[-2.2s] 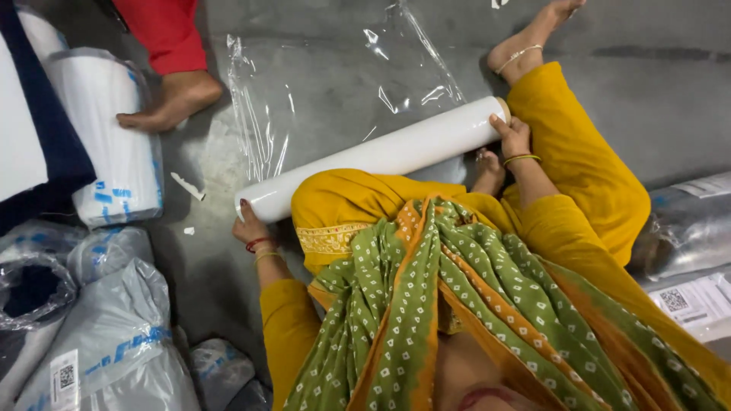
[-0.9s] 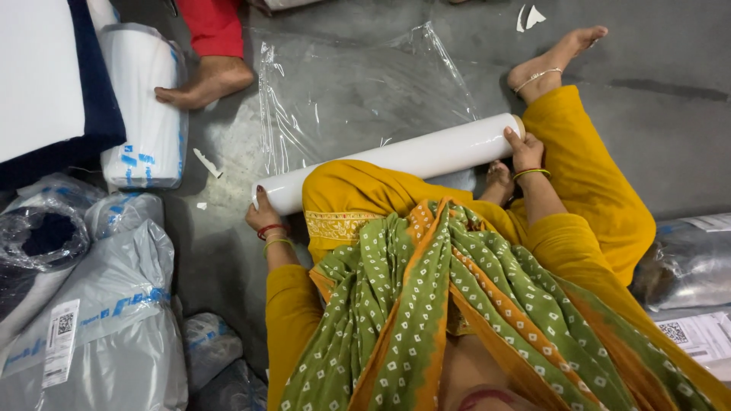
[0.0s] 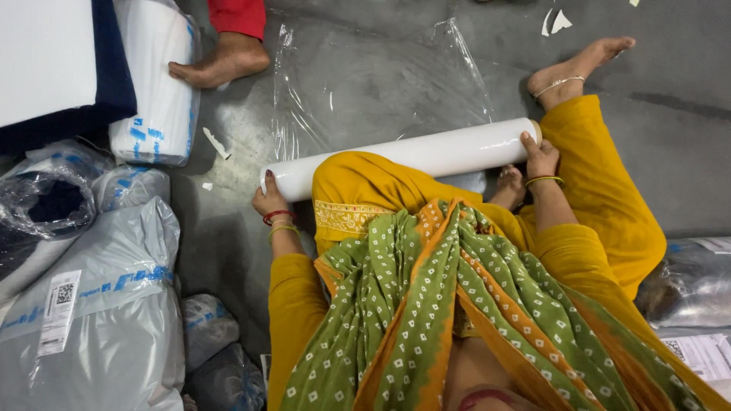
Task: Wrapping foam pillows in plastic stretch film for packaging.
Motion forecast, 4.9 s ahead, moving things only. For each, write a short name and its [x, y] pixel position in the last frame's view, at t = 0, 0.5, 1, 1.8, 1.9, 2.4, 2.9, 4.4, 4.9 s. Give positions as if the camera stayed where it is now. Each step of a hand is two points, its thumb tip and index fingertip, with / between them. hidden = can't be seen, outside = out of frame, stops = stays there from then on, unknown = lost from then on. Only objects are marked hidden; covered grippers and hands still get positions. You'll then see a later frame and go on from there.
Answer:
roll of clear stretch film: [400, 159] [399, 159] [399, 160] [401, 155] [403, 155] [416, 148] [429, 143] [587, 243] [587, 243]
left hand: [269, 171]/[274, 181] [267, 170]/[274, 180] [267, 170]/[274, 181] [264, 172]/[275, 182] [266, 170]/[275, 185] [157, 208]/[135, 211] [14, 240]/[24, 243] unknown
right hand: [524, 133]/[524, 139] [523, 134]/[522, 139] [522, 133]/[521, 140] [524, 132]/[521, 138] [523, 134]/[521, 140] [529, 132]/[527, 134] [539, 132]/[542, 138] outside/[725, 243] [715, 245]/[713, 248]

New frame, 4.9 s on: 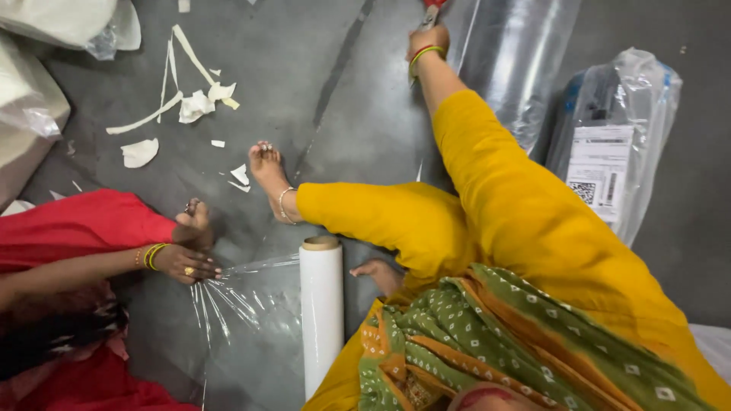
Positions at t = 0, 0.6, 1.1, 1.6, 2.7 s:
roll of clear stretch film: [323, 337] [323, 337] [229, 374] [221, 372] [251, 376]
red-handled scissors: [432, 11] [405, 21] [451, 19] hidden hidden
right hand: [412, 31]/[416, 31] [393, 58]/[399, 52] [209, 222]/[205, 187] [241, 244]/[236, 211] [241, 208]/[259, 191]

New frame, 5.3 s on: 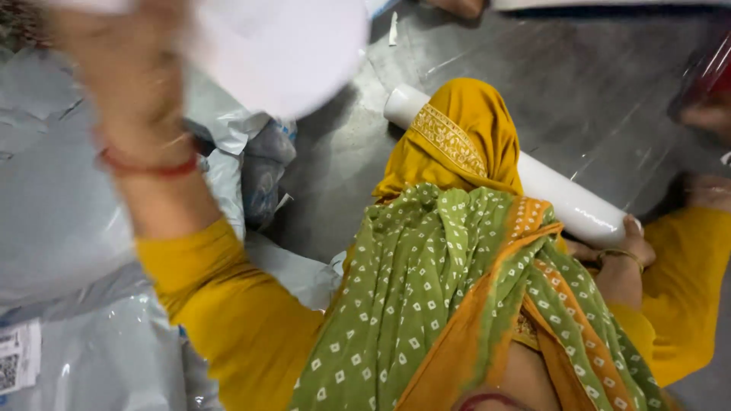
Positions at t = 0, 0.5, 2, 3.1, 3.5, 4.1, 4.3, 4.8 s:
roll of clear stretch film: [520, 174] [528, 173] [487, 186] [487, 185] [485, 184] [486, 184] [486, 183] [490, 177]
printed paper sheets with QR code: [274, 51] [348, 136] [320, 144] stops
left hand: [229, 6]/outside [316, 136]/[313, 130] [379, 99]/[372, 113] [380, 100]/[374, 109] [380, 100]/[372, 113] [380, 97]/[372, 109] [380, 97]/[370, 108] [374, 93]/[372, 108]
right hand: [641, 211]/[639, 216] [643, 220]/[640, 224] [594, 237]/[590, 249] [597, 238]/[595, 248] [597, 238]/[593, 250] [598, 239]/[594, 250] [599, 239]/[596, 249] [600, 239]/[596, 242]

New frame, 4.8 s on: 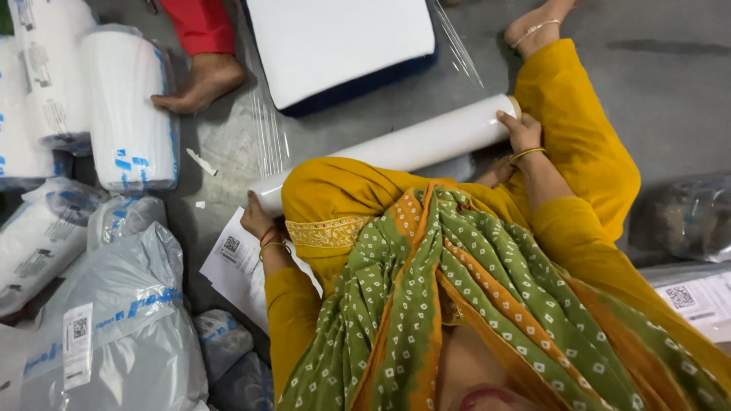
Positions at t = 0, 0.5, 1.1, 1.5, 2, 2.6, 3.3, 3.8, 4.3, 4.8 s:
roll of clear stretch film: [385, 154] [379, 146] [389, 159] [402, 146] [402, 152] [382, 160] stops
left hand: [249, 191]/[262, 197] [234, 193]/[252, 189] [256, 196]/[271, 208] [262, 176]/[272, 191] [264, 179]/[273, 194] [252, 196]/[262, 204] stops
right hand: [502, 112]/[505, 113] [517, 107]/[514, 115] [513, 111]/[514, 122] [517, 96]/[527, 106] [513, 95]/[526, 97] [496, 103]/[509, 105] [493, 104]/[503, 107] stops

